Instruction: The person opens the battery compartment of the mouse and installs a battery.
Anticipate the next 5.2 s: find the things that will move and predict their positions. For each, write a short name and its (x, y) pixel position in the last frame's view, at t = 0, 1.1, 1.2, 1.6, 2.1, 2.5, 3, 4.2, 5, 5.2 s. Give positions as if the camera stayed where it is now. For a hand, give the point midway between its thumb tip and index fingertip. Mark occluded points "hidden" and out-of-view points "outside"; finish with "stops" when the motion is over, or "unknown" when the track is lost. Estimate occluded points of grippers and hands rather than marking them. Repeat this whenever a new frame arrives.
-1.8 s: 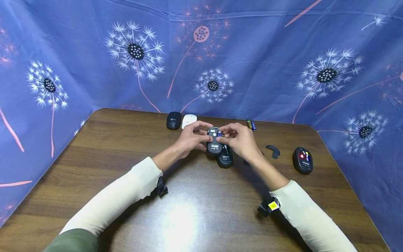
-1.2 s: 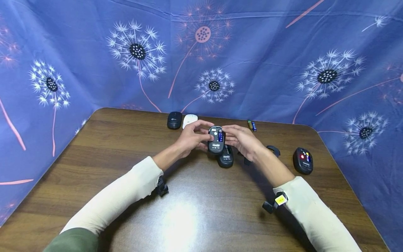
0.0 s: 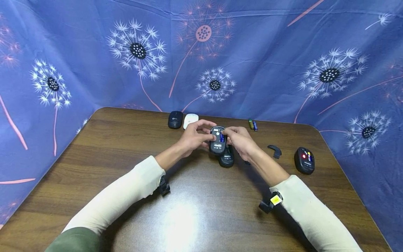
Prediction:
black wireless mouse: (217, 141) (211, 144) (209, 145) (203, 151) (199, 155) stops
blue AA battery: (222, 138) (215, 141) (214, 141) (206, 147) (203, 149) stops
left hand: (220, 132) (211, 136) (209, 137) (202, 144) (199, 148) (197, 149) (196, 150) (196, 129) (193, 126) (192, 126)
right hand: (225, 133) (221, 136) (220, 137) (213, 144) (208, 149) (205, 152) (203, 153) (210, 140) (202, 127) (198, 127)

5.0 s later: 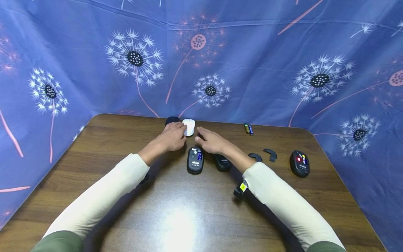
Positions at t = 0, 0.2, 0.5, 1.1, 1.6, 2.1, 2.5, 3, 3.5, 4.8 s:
white wireless mouse: (188, 127) (188, 127) (188, 127) (188, 127) (193, 128) (199, 129) (207, 131) (208, 131) (210, 132) (215, 130)
left hand: (189, 131) (189, 131) (189, 133) (188, 132) (193, 132) (201, 134) (209, 136) (210, 135) (209, 132) (215, 127)
right hand: (199, 132) (195, 131) (193, 132) (197, 132) (202, 135) (211, 136) (218, 136) (218, 135) (220, 133) (225, 124)

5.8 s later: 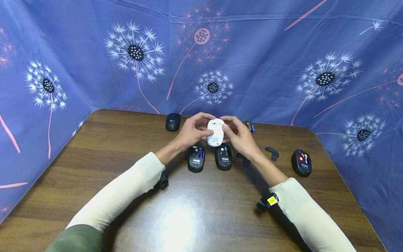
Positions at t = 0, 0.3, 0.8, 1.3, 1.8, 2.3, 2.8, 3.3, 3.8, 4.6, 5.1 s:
white battery cover: (217, 122) (215, 125) (214, 126) (216, 124) (223, 117) (229, 122) (235, 135) (233, 141) stops
right hand: (225, 123) (221, 128) (220, 129) (222, 125) (228, 119) (235, 124) (240, 136) (238, 142) (238, 144) (238, 143) (244, 140)

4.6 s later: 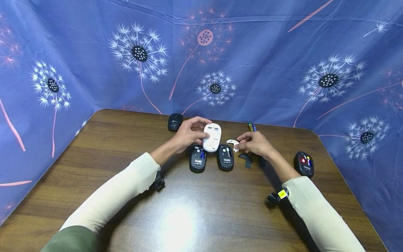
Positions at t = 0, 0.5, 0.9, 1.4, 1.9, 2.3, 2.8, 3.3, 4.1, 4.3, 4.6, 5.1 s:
blue AA battery: (254, 128) (254, 128) (254, 128) (254, 128) (254, 128) (255, 129) (257, 128) (264, 127) (264, 129) (262, 130) (261, 131) (253, 133)
right hand: (240, 144) (246, 141) (255, 135) (262, 131) (262, 130) (261, 129) (262, 129) (270, 127) (269, 128) (268, 129) (266, 130) (258, 133)

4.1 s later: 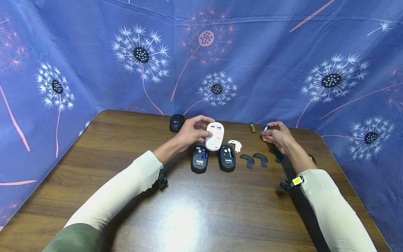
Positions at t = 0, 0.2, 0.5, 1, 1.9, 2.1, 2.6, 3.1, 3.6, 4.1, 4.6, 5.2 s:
blue AA battery: (265, 130) (264, 130) (262, 131) (255, 134) (237, 131) (233, 129) (225, 128) (221, 130) (221, 133) (223, 135) (223, 134) (218, 132)
right hand: (270, 128) (270, 129) (267, 131) (260, 133) (242, 129) (239, 128) (230, 126) (224, 129) (225, 127) (226, 131) (226, 130) (222, 127)

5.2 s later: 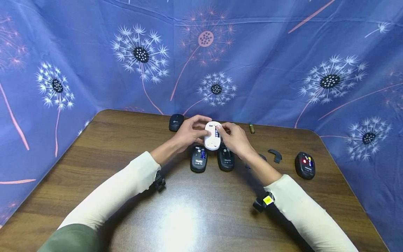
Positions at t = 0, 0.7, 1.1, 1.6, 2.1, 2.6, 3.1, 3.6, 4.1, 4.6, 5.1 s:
white wireless mouse: (213, 136) (197, 139) (186, 141) (173, 143) (164, 149) stops
blue AA battery: (217, 132) (201, 134) (190, 136) (178, 139) (168, 145) stops
left hand: (214, 128) (197, 132) (186, 134) (172, 137) (164, 142) (161, 145) (161, 144) (159, 140) (160, 131) (167, 126) (170, 124)
right hand: (221, 127) (207, 134) (197, 137) (181, 142) (170, 152) (166, 154) (169, 152) (176, 144) (183, 132) (186, 130) (189, 128)

